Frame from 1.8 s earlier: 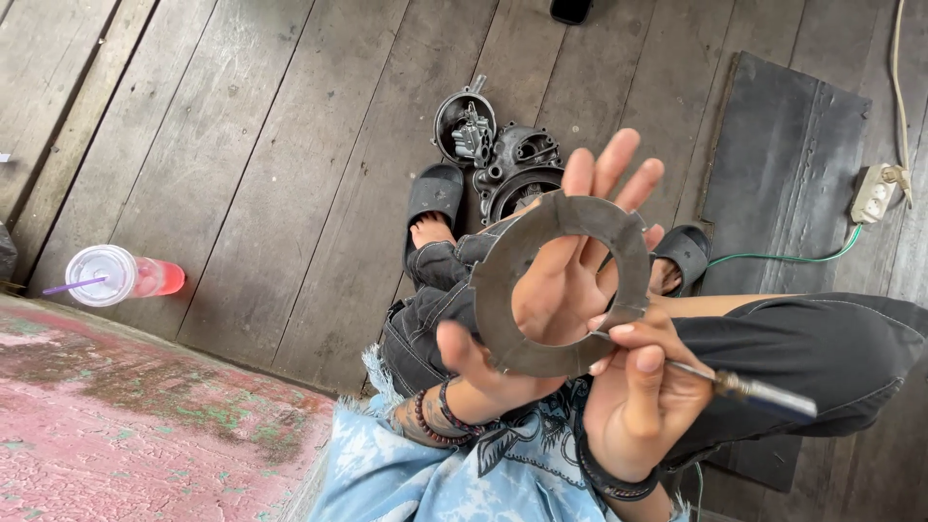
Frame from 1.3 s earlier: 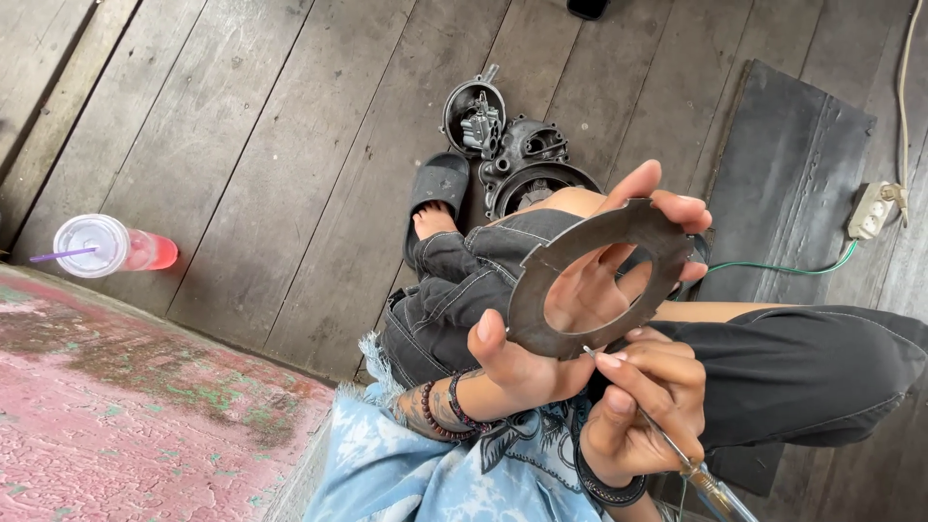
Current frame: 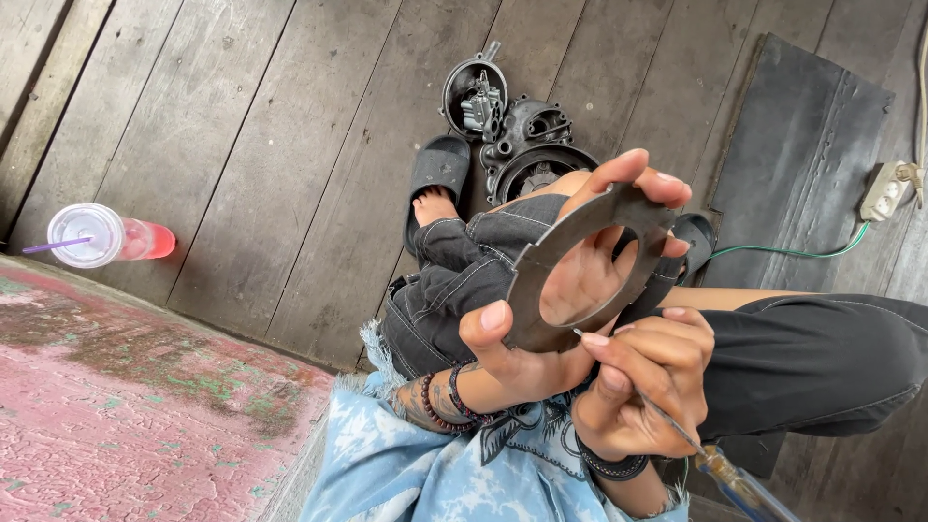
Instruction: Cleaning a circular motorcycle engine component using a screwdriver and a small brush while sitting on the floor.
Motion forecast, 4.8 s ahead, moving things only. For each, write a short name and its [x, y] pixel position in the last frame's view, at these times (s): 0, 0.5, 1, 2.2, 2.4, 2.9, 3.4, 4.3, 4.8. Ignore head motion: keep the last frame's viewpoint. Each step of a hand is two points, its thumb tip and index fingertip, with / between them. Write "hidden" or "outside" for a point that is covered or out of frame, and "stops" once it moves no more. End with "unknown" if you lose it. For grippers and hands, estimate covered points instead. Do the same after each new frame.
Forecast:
screwdriver with clear blue handle: [697, 448] [686, 457] [700, 444] [681, 455] [691, 446] [680, 461] [697, 446] [681, 461] [696, 447]
left hand: [502, 308]/[635, 159] [501, 310]/[635, 164] [494, 302]/[627, 158] [495, 306]/[626, 166] [488, 295]/[623, 161] [497, 307]/[626, 168] [495, 306]/[621, 166] [494, 312]/[623, 173] [492, 304]/[624, 167]
right hand: [603, 356]/[589, 344] [595, 368]/[581, 358] [602, 349]/[587, 340] [591, 366]/[577, 354] [596, 348]/[580, 340] [588, 368]/[574, 360] [597, 348]/[583, 340] [589, 368]/[576, 359] [599, 351]/[585, 339]

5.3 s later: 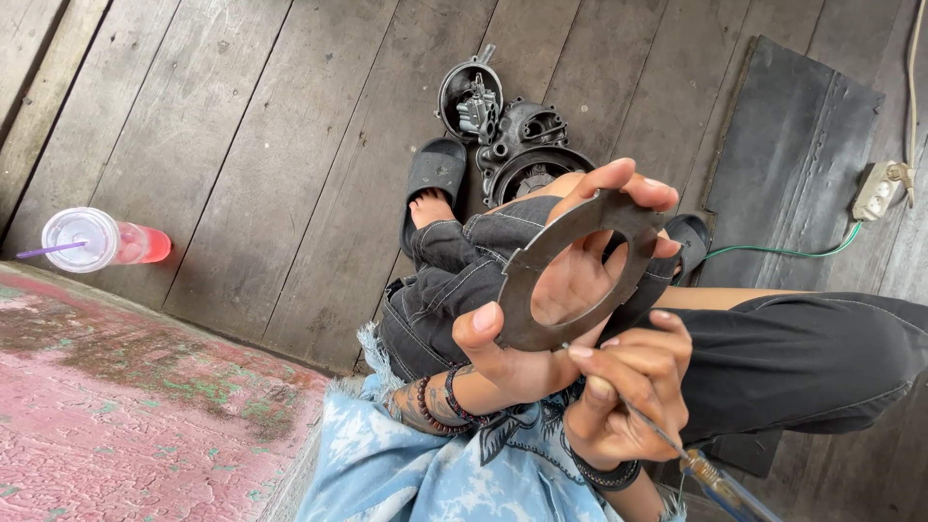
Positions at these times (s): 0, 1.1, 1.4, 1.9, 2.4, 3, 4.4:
screwdriver with clear blue handle: [682, 452] [680, 455] [687, 449] [679, 448] [703, 441] [695, 449] [702, 454]
left hand: [489, 310]/[619, 167] [491, 309]/[623, 168] [489, 306]/[620, 166] [491, 311]/[625, 168] [498, 313]/[647, 167] [495, 328]/[630, 184] [524, 360]/[624, 186]
right hand: [592, 362]/[577, 353] [589, 366]/[573, 359] [596, 360]/[580, 350] [581, 361]/[568, 353] [614, 367]/[592, 356] [599, 366]/[583, 355] [606, 371]/[586, 359]

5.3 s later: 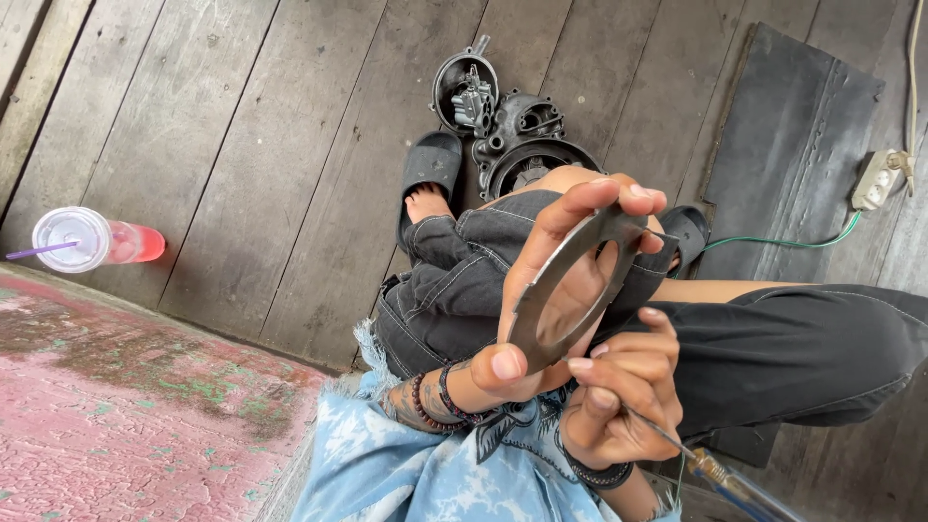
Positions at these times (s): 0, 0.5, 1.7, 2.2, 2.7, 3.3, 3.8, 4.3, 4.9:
flat metal clutch plate ring: [576, 289] [569, 286] [566, 287] [569, 282] [573, 261] [593, 288] [588, 281] [573, 285] [572, 284]
screwdriver with clear blue handle: [687, 452] [701, 443] [693, 441] [702, 435] [739, 410] [708, 350] [696, 405] [685, 419] [681, 447]
left hand: [519, 358]/[613, 190] [511, 357]/[604, 188] [517, 354]/[603, 187] [520, 354]/[603, 184] [486, 265]/[622, 153] [468, 329]/[679, 175] [485, 256]/[616, 138] [484, 328]/[624, 158] [507, 328]/[608, 154]
right hand: [602, 378]/[579, 367] [600, 362]/[580, 353] [601, 371]/[580, 360] [603, 362]/[582, 349] [670, 368]/[635, 351] [669, 345]/[641, 338] [615, 362]/[595, 349] [600, 371]/[581, 353] [593, 364]/[580, 349]

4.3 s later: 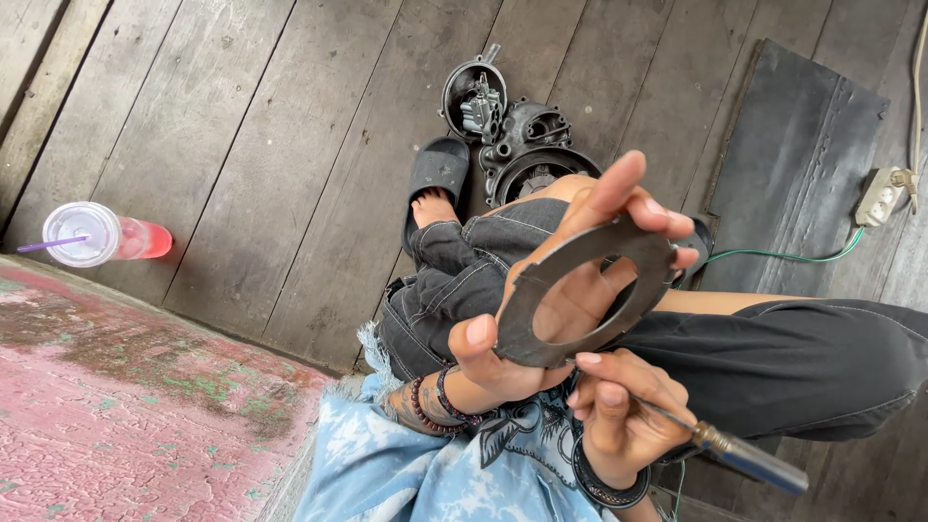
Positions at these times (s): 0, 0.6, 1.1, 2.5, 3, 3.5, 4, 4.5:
flat metal clutch plate ring: [584, 290] [583, 289] [572, 287] [572, 286] [567, 281] stops
screwdriver with clear blue handle: [692, 428] [688, 456] [674, 462] [675, 458] [671, 451] [657, 444] [647, 432] [651, 435]
left hand: [494, 331]/[637, 165] [517, 331]/[621, 160] [506, 335]/[607, 163] [509, 335]/[604, 162] [500, 321]/[589, 154] [503, 313]/[561, 145] stops
right hand: [607, 377]/[587, 359] [600, 369]/[587, 354] [587, 378]/[575, 363] [586, 376]/[576, 362] [583, 361]/[571, 348] [563, 355]/[552, 344] [555, 343]/[551, 334] [560, 353]/[554, 341]

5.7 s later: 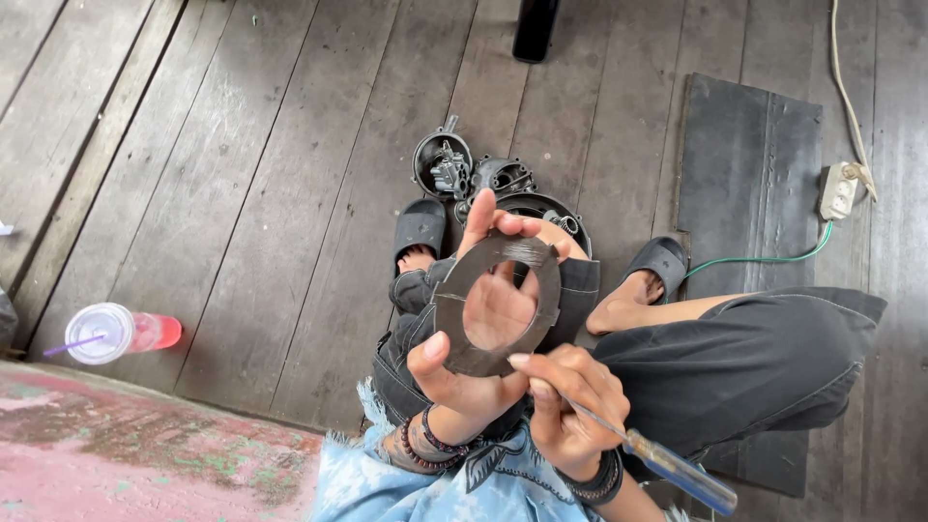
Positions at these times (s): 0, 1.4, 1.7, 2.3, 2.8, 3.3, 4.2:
right hand: [531, 372]/[520, 361] [538, 386]/[529, 379] [539, 376]/[526, 367] [541, 372]/[531, 363] [544, 387]/[530, 379] [540, 372]/[529, 365] [540, 387]/[529, 380]

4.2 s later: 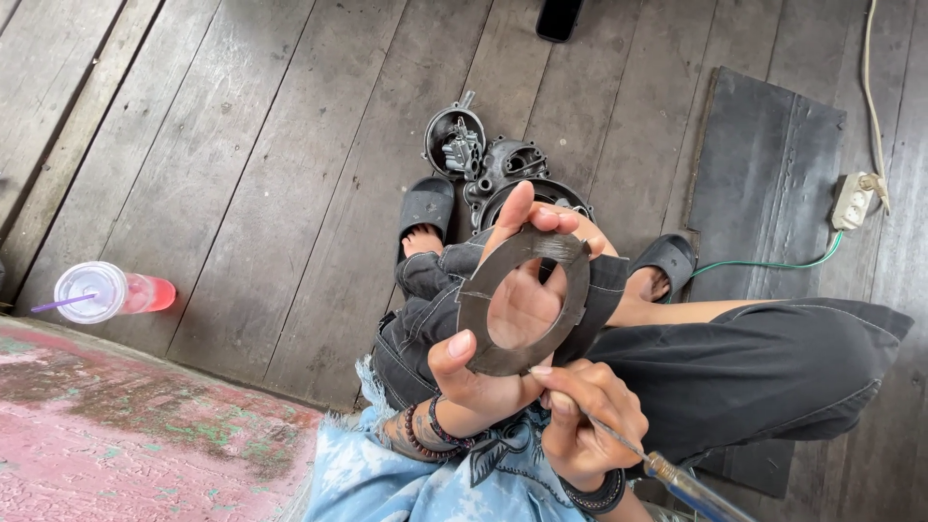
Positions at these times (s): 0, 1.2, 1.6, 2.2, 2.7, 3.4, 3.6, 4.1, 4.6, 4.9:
flat metal clutch plate ring: [523, 300] [520, 304] [519, 305] [541, 300] [550, 318] [554, 315] [558, 307] [541, 321] [534, 313] [532, 312]
screwdriver with clear blue handle: [645, 458] [650, 447] [647, 452] [712, 406] [670, 399] [673, 414] [662, 426] [676, 464] [646, 470] [645, 470]
left hand: [466, 338]/[523, 192] [462, 342]/[521, 191] [460, 345]/[519, 194] [461, 296]/[580, 192] [488, 440]/[572, 191] [464, 397]/[584, 173] [472, 314]/[616, 178] [472, 368]/[610, 206] [475, 363]/[592, 196] [473, 356]/[589, 195]
right hand: [553, 381]/[542, 372] [554, 368]/[543, 357] [554, 373]/[543, 365] [638, 374]/[605, 366] [608, 374]/[584, 347] [603, 378]/[580, 355] [591, 383]/[570, 360] [607, 404]/[594, 374] [555, 388]/[543, 371] [553, 386]/[543, 370]

